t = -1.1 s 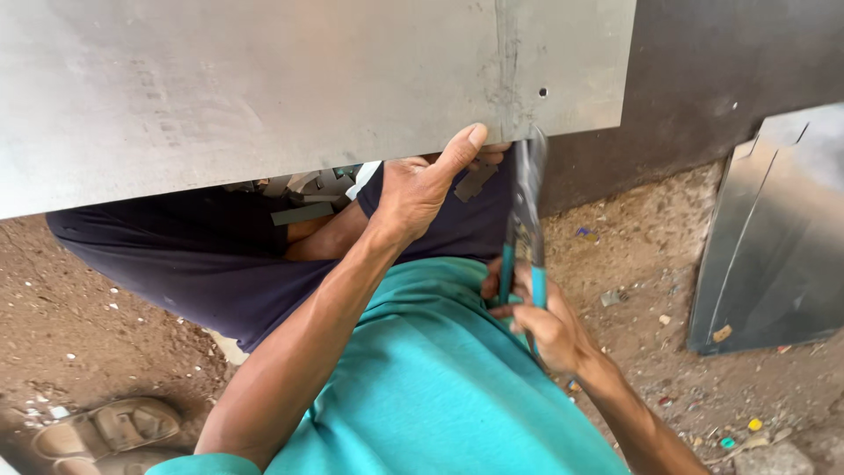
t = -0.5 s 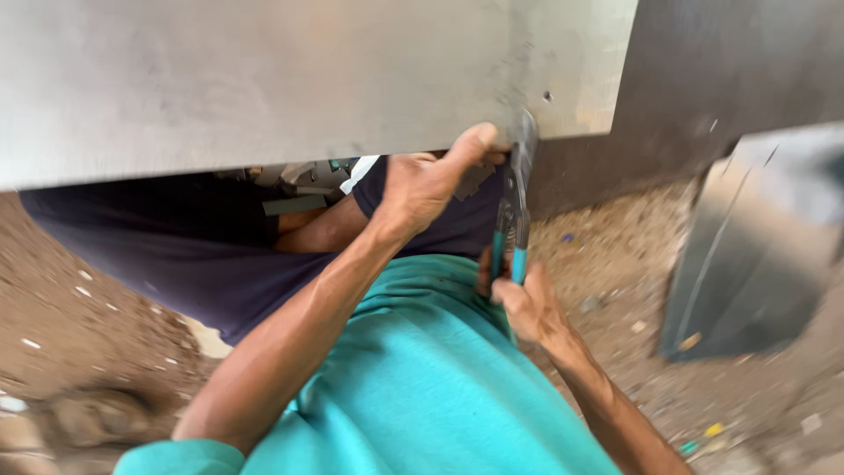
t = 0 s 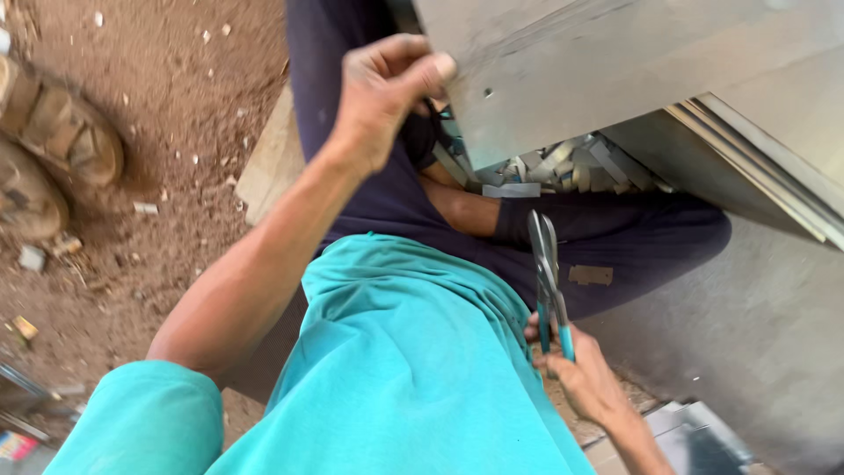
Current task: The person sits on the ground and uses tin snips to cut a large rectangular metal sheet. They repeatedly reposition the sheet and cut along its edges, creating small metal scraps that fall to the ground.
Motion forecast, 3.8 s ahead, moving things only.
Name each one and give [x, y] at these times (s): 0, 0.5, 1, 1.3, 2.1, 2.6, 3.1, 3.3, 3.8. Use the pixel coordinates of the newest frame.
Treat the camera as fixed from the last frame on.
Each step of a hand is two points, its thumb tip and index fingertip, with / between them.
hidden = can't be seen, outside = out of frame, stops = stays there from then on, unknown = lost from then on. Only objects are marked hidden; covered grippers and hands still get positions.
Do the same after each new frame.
teal-handled tin snips: [549, 284] [489, 205] [480, 195] [467, 171] [551, 284] [553, 238] [474, 138] [465, 128] [448, 106]
large rectangular metal sheet: [620, 59] [546, 22] [539, 18] [535, 14] outside outside outside stops
small rectangular metal offcut: hidden hidden hidden [425, 110] [363, 84] hidden hidden hidden hidden
left hand: [457, 72]/[451, 70] [431, 134]/[435, 136] [426, 134]/[422, 143] [424, 144]/[420, 148] [392, 73]/[387, 51] [455, 99]/[453, 123] [328, 75]/[336, 41] [326, 69]/[331, 33] outside/[289, 18]
right hand: [548, 360]/[536, 323] [496, 285]/[477, 248] [484, 262]/[479, 260] [475, 241]/[473, 236] [523, 331]/[514, 323] [545, 283]/[534, 275] [510, 214]/[485, 190] [504, 196]/[484, 174] [501, 161]/[500, 161]

